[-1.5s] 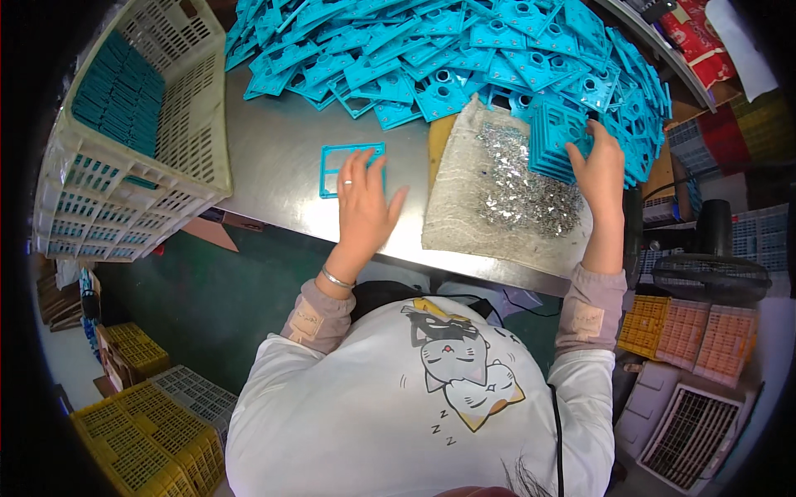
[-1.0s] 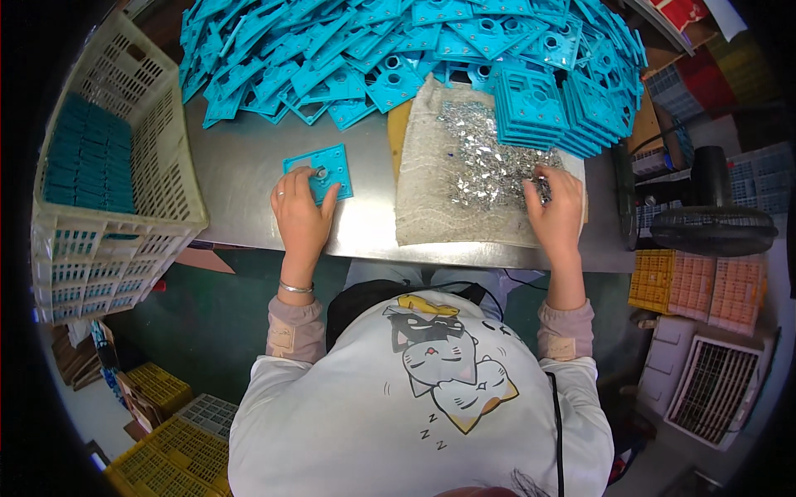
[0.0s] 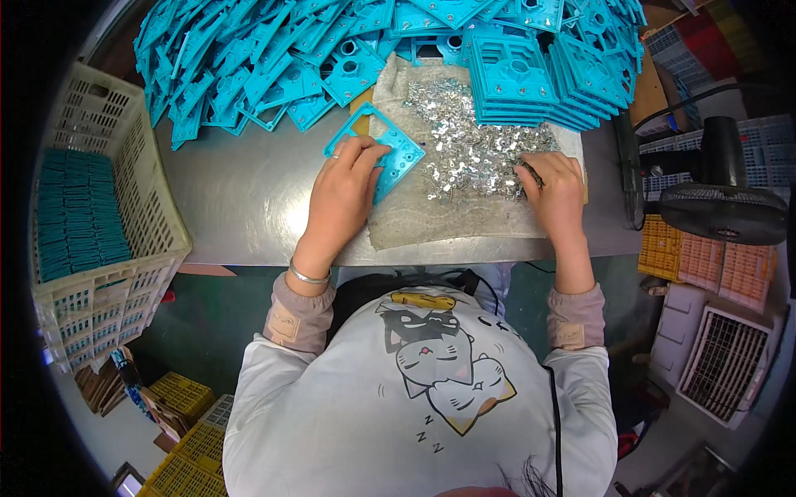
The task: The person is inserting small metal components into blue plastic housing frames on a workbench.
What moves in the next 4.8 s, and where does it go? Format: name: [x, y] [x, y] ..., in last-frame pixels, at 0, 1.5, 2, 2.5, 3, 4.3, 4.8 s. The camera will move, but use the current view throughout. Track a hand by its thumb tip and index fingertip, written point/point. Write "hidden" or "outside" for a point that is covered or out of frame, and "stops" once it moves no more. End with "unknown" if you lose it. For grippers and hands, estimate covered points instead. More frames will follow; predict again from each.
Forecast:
blue plastic housing frame: [374, 150] [376, 145] [376, 145] [376, 145] [376, 145] [406, 157] [412, 163]
small metal contact: [520, 166] [472, 182] [461, 194] [455, 225] [468, 199] [444, 185] [451, 200]
left hand: [376, 171]/[384, 150] [457, 191]/[463, 180] [453, 198]/[462, 189] [449, 225]/[456, 223] [453, 192]/[453, 174] [429, 205]/[416, 147] [438, 216]/[414, 154]
right hand: [524, 170]/[525, 162] [480, 180]/[475, 182] [465, 204]/[469, 189] [457, 233]/[463, 219] [470, 208]/[476, 202] [449, 190]/[456, 183] [485, 204]/[491, 204]

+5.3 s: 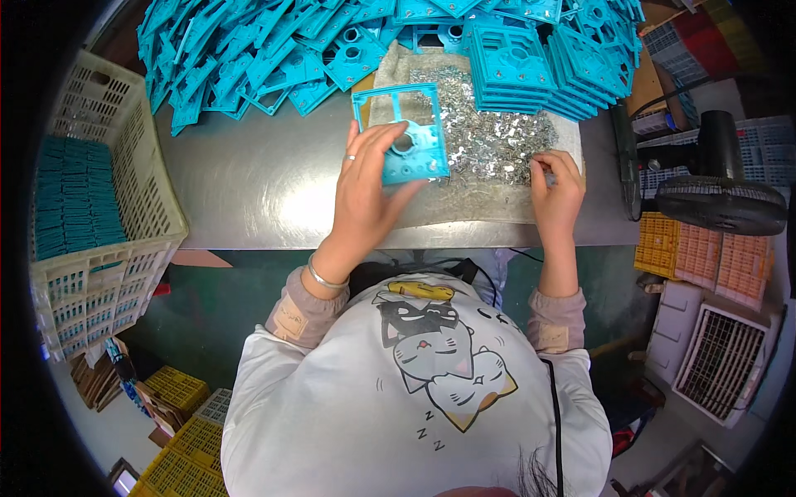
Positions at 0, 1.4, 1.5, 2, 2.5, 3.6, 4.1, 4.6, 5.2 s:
blue plastic housing frame: [400, 134] [383, 131] [383, 131] [383, 131] [383, 131] [435, 172] [410, 164] [376, 131] [375, 132]
small metal contact: [434, 166] [410, 153] [410, 153] [410, 153] [410, 153] hidden hidden hidden hidden
small metal contact: [536, 159] [519, 199] [515, 197] [495, 198] [482, 213] [448, 208] [417, 194] [385, 157] [383, 158]
left hand: [421, 182]/[408, 127] [504, 208]/[505, 206] [500, 208]/[500, 206] [483, 208]/[491, 195] [475, 216]/[478, 187] [451, 219]/[445, 160] [425, 202]/[403, 146] [398, 167]/[369, 125] [397, 169]/[365, 125]
right hand: [536, 162]/[537, 157] [526, 194]/[530, 192] [519, 198]/[523, 195] [499, 201]/[502, 199] [486, 217]/[487, 212] [453, 215]/[457, 213] [450, 223]/[446, 193] [513, 151]/[514, 146] [506, 147]/[507, 146]

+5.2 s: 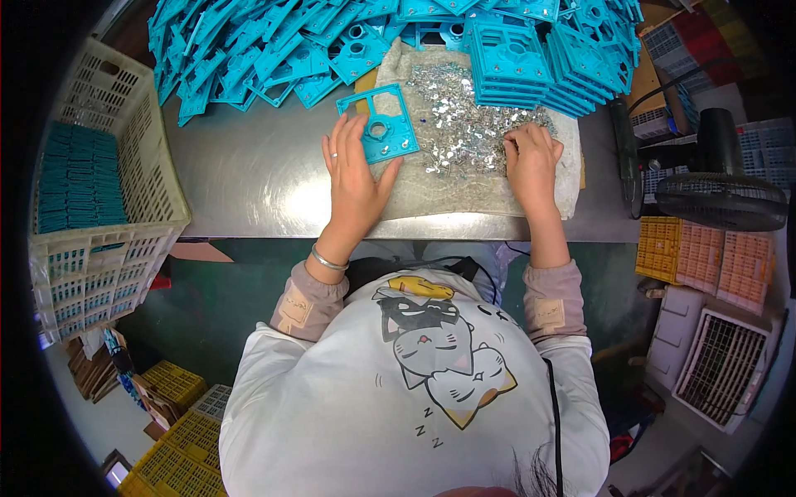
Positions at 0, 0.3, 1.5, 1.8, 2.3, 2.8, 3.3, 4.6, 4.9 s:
small metal contact: hidden hidden [478, 154] [494, 150] [537, 183] [536, 170] [524, 173] [477, 185] [468, 186]
left hand: [398, 161]/[367, 117] [397, 162]/[368, 117] [406, 177]/[389, 135] [431, 184]/[433, 169] [450, 191]/[452, 181] [452, 187]/[455, 182] [460, 182]/[462, 176] [466, 185]/[471, 189] [419, 168]/[397, 130]
right hand: [505, 143]/[506, 142] [467, 159]/[468, 152] [479, 157]/[480, 155] [495, 150]/[493, 148] [541, 172]/[536, 183] [540, 173]/[538, 174] [524, 177]/[522, 172] [478, 190]/[496, 177] [469, 189]/[487, 175]

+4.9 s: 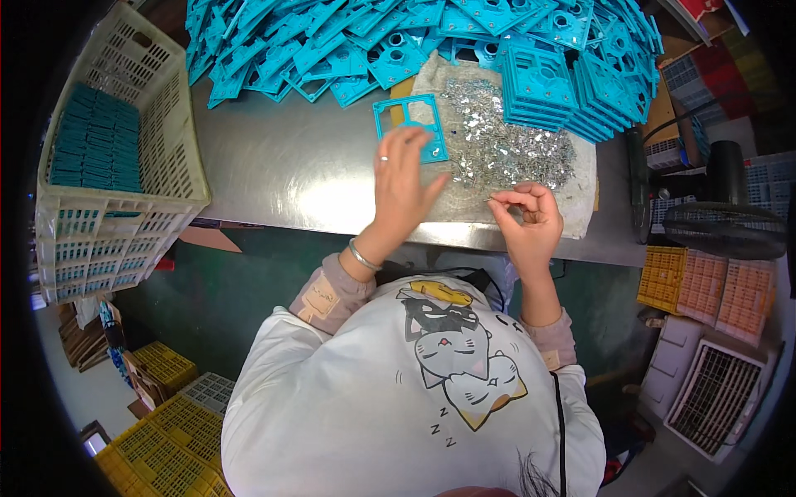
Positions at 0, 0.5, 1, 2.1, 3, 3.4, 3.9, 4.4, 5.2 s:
blue plastic housing frame: [410, 129] [454, 155] [468, 163] [487, 154] [457, 151] [444, 151] [432, 131] stops
small metal contact: hidden hidden hidden [472, 186] [450, 187] [440, 181] [429, 152] [435, 159] [435, 159]
small metal contact: [490, 198] [466, 192] hidden [500, 201] [471, 196] [461, 188] [496, 179] [488, 193] hidden
left hand: [444, 176]/[429, 137] [466, 197]/[456, 141] [470, 201]/[480, 149] [488, 210]/[498, 195] [461, 207]/[472, 199] [449, 200]/[458, 200] [438, 161]/[454, 166] [478, 204]/[485, 190] [474, 203]/[482, 195]
right hand: [491, 201]/[509, 189] [474, 197]/[491, 190] [463, 232]/[462, 212] [518, 172]/[541, 135] [475, 208]/[479, 199] [460, 196]/[471, 193] [490, 185]/[495, 185] [489, 198]/[489, 201] [508, 183]/[508, 183]

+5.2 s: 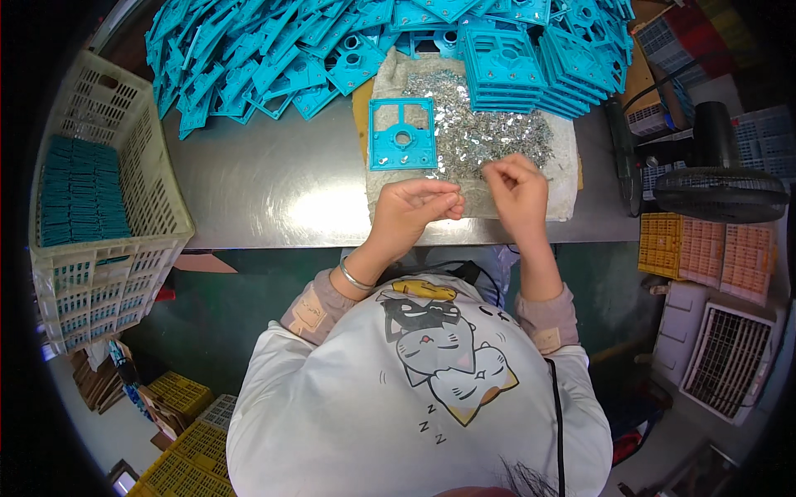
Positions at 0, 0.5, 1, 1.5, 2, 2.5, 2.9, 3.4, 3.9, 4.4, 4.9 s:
blue plastic housing frame: [402, 133] [402, 133] [402, 133] [402, 133] [402, 133] [402, 133] [401, 134] [408, 142] [452, 90] [509, 51] [504, 44]
small metal contact: hidden [501, 141] [523, 177] [469, 184] [459, 194] [449, 198] [453, 170] [446, 170] [479, 114] hidden hidden
right hand: [484, 173]/[484, 173] [505, 144]/[502, 140] [521, 180]/[530, 170] [476, 188]/[472, 179] [465, 194]/[460, 189] [455, 199]/[452, 197] [455, 176]/[457, 174] [451, 174]/[452, 167] [497, 193]/[503, 191] [612, 421]/[626, 410] outside

